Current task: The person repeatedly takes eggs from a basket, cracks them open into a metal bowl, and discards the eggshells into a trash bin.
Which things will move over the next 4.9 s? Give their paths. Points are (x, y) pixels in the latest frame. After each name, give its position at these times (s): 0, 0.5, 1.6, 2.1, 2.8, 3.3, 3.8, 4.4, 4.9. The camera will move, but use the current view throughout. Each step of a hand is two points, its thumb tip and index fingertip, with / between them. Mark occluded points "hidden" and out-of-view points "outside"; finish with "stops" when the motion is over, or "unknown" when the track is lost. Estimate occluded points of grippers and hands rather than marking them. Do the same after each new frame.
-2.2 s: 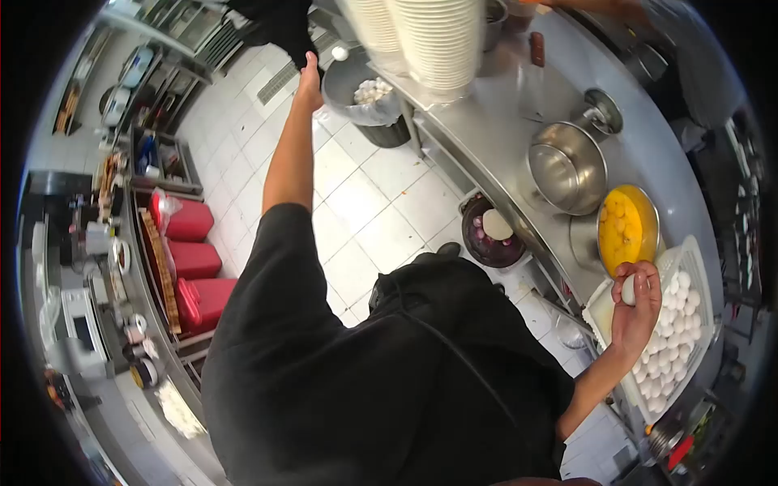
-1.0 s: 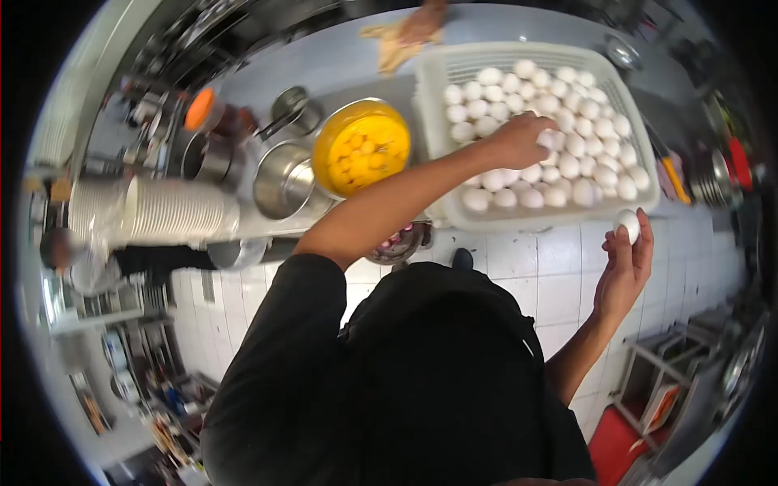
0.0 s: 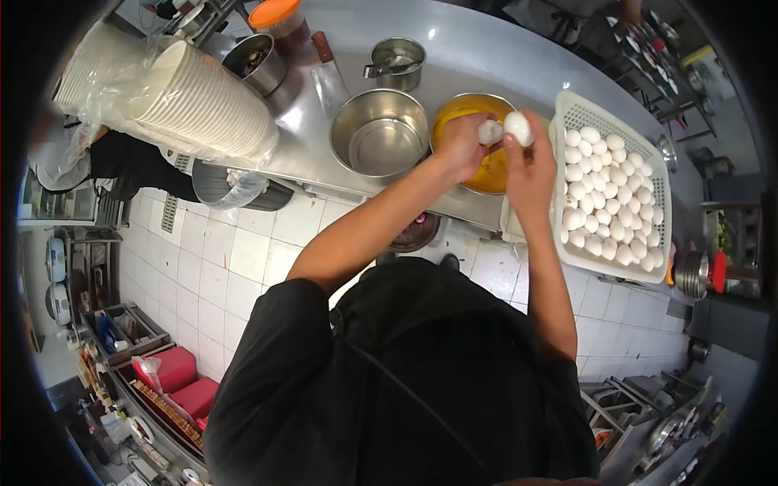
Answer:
white egg: (518, 128) (543, 129) (523, 176) (499, 216) (638, 291) (642, 283) (599, 172) (541, 133) (523, 130)
white egg: (490, 132) (513, 116) (246, 213) hidden hidden hidden hidden hidden hidden
white egg: hidden hidden hidden hidden hidden hidden (533, 139) (497, 136) (493, 123)
left hand: (484, 115)/(496, 118) (521, 123)/(529, 107) (228, 205)/(243, 198) (169, 195)/(176, 193) (631, 180)/(643, 171) (623, 163)/(633, 146) (525, 114)/(542, 124) (501, 111)/(513, 118) (519, 131)/(515, 122)
right hand: (511, 138)/(522, 116) (528, 126)/(520, 116) (513, 170)/(508, 143) (495, 197)/(494, 182) (640, 294)/(644, 279) (643, 286)/(647, 274) (592, 183)/(612, 159) (548, 137)/(543, 119) (530, 135)/(519, 119)

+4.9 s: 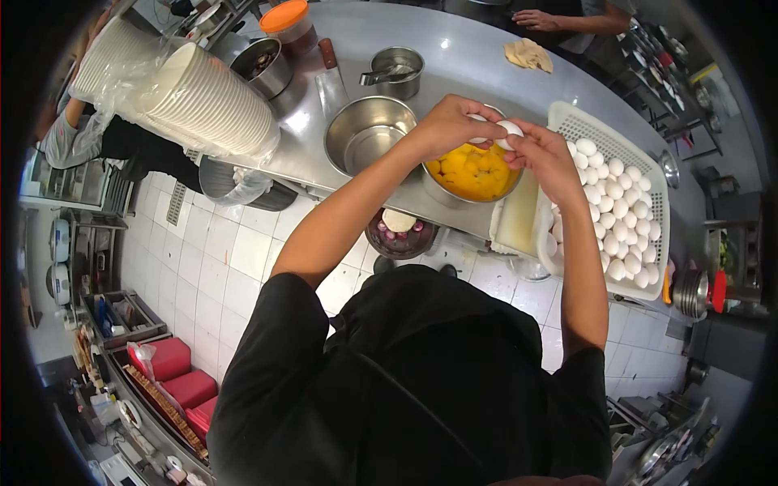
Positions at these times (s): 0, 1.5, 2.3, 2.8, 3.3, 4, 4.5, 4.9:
white egg: (508, 134) (344, 120) (240, 280) (371, 159) (479, 144) (486, 143) (486, 137) (504, 130)
white egg: (478, 126) (424, 119) hidden hidden hidden hidden hidden hidden
white egg: hidden hidden hidden hidden (614, 169) (512, 129) (514, 156) (534, 153)
left hand: (503, 134)/(501, 125) (361, 113)/(369, 108) (226, 273)/(235, 269) (367, 132)/(384, 138) (469, 116)/(489, 130) (477, 122)/(494, 126) (491, 114)/(505, 124) (386, 159)/(406, 113)
right hand: (514, 137)/(505, 123) (437, 129)/(425, 105) (191, 214)/(195, 217) (593, 172)/(600, 171) (610, 169)/(617, 162) (510, 140)/(521, 119) (499, 136)/(493, 132) (521, 133)/(510, 127)

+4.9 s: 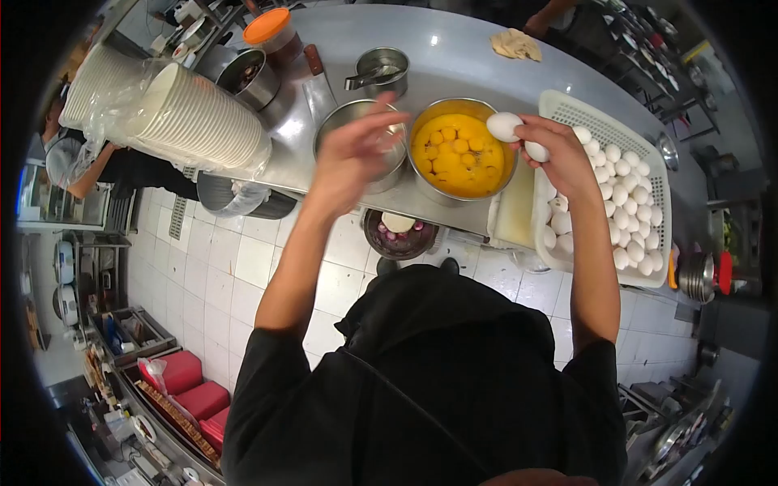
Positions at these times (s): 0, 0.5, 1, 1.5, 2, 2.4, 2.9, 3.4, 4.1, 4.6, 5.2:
white egg: (504, 126) (484, 137) (483, 136) (484, 128) (390, 142) (158, 209) hidden hidden hidden hidden hidden
white egg: (536, 149) (517, 157) (511, 152) (518, 136) (497, 152) (425, 220) (572, 245) (639, 310) (619, 200) (492, 134) (525, 151)
white egg: hidden hidden hidden hidden hidden hidden hidden hidden (550, 120) (473, 134) (483, 131)
left hand: (384, 163)/(401, 114) (391, 166)/(386, 142) (483, 142)/(478, 126) (483, 141)/(482, 119) (378, 148)/(390, 122) (147, 214)/(159, 205) (324, 221)/(338, 199) (590, 154)/(600, 144) (541, 94)/(557, 107) (471, 112)/(488, 118) (493, 124)/(504, 124)
right hand: (522, 129)/(510, 123) (499, 141)/(491, 134) (497, 141)/(492, 134) (501, 140)/(497, 117) (478, 129)/(475, 106) (412, 201)/(405, 175) (584, 245)/(580, 227) (646, 312)/(645, 301) (610, 210)/(631, 188) (484, 147)/(499, 122) (506, 137)/(508, 133)

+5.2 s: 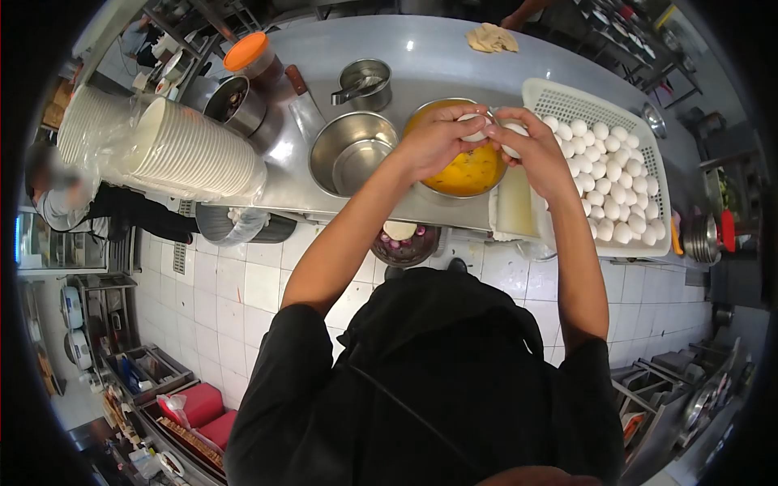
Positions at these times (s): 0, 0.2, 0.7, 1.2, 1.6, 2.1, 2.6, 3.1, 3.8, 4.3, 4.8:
white egg: (514, 139) (510, 130) (496, 112) (500, 114) (503, 109) (437, 183) (469, 213) (629, 249) (659, 266) (570, 135) (502, 123)
white egg: (472, 126) (479, 123) (471, 113) (465, 115) (470, 118) (240, 265) hidden hidden hidden hidden hidden
white egg: hidden hidden hidden hidden hidden hidden hidden hidden (644, 170) (498, 123) (463, 131)
left hand: (480, 118)/(490, 117) (486, 115)/(492, 111) (478, 124)/(471, 114) (470, 127)/(465, 106) (471, 127)/(483, 103) (240, 266)/(239, 255) (164, 226)/(153, 221) (553, 203)/(576, 171) (641, 177)/(648, 166) (483, 100)/(501, 106) (452, 108)/(468, 112)
right hand: (494, 128)/(495, 124) (495, 126)/(487, 122) (485, 123)/(477, 115) (486, 125)/(479, 115) (485, 116)/(486, 106) (425, 168)/(421, 165) (465, 193)/(465, 184) (626, 253)/(632, 235) (658, 267)/(663, 260) (561, 151)/(582, 124) (502, 133)/(507, 115)

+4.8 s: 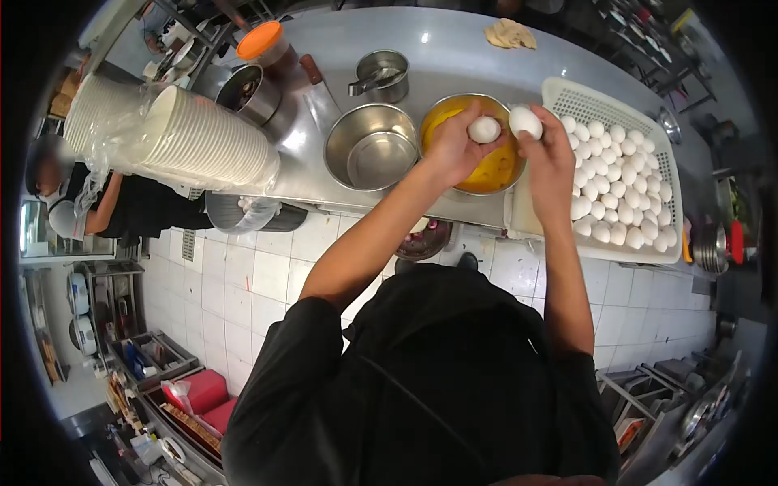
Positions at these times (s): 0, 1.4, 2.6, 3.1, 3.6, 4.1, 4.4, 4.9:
white egg: (525, 123) (527, 112) (457, 183) (663, 310) hidden hidden hidden hidden
white egg: (484, 129) (495, 107) (187, 208) hidden hidden hidden hidden hidden
yellow-handled knife: (686, 234) (686, 234) (686, 234) (686, 234) (686, 234) (689, 220) (688, 207) (680, 204)
pink cloth: (683, 237) (683, 237) (683, 237) (683, 237) (683, 237) (681, 236) (677, 229) (662, 224)
left hand: (474, 105)/(490, 110) (493, 119)/(489, 98) (169, 226)/(186, 225) (355, 241)/(380, 218) (678, 315)/(679, 307) (684, 264)/(692, 256) (675, 248)/(680, 243) (662, 245)/(673, 229)
right hand: (525, 133)/(530, 115) (511, 117)/(504, 97) (437, 182)/(437, 149) (684, 296)/(677, 275) (689, 270)/(692, 266) (696, 239)/(697, 236) (699, 229)/(700, 224) (669, 238)/(668, 236)

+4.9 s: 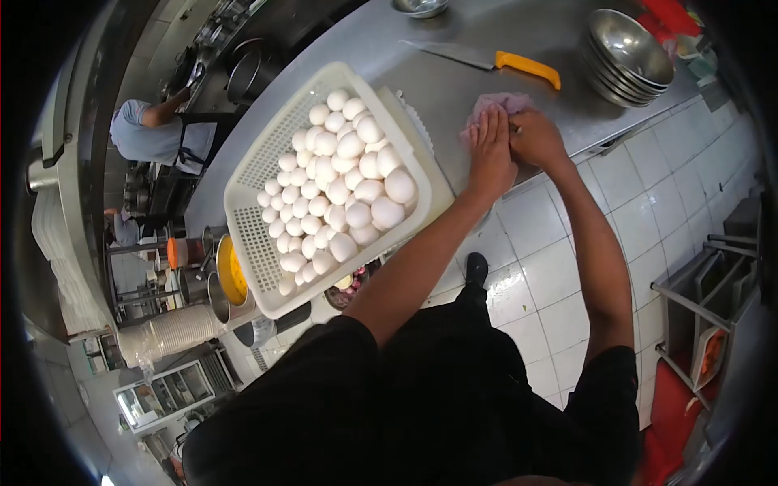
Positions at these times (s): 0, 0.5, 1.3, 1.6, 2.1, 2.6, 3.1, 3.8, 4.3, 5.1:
white egg: hidden hidden (242, 298) (176, 315) (188, 292) (200, 266) (200, 257) (201, 256) (204, 267) (199, 305)
white egg: hidden hidden (219, 279) (214, 282) (213, 278) (198, 274) (203, 269) (199, 267) (201, 272) (208, 354)
left hand: (506, 150)/(502, 112) (497, 293)/(506, 263) (207, 275)/(213, 264) (204, 281)/(209, 271) (203, 278)/(206, 267) (190, 275)/(196, 261) (204, 274)/(206, 265) (199, 275)/(194, 264) (203, 281)/(196, 265) (206, 358)/(206, 351)
right hand: (510, 130)/(512, 126) (509, 105)/(518, 114) (240, 308)/(239, 281) (184, 319)/(169, 311) (197, 298)/(182, 290) (192, 274)/(199, 263) (202, 268)/(205, 263) (203, 266)/(199, 258) (207, 273)/(200, 263) (194, 302)/(194, 284)

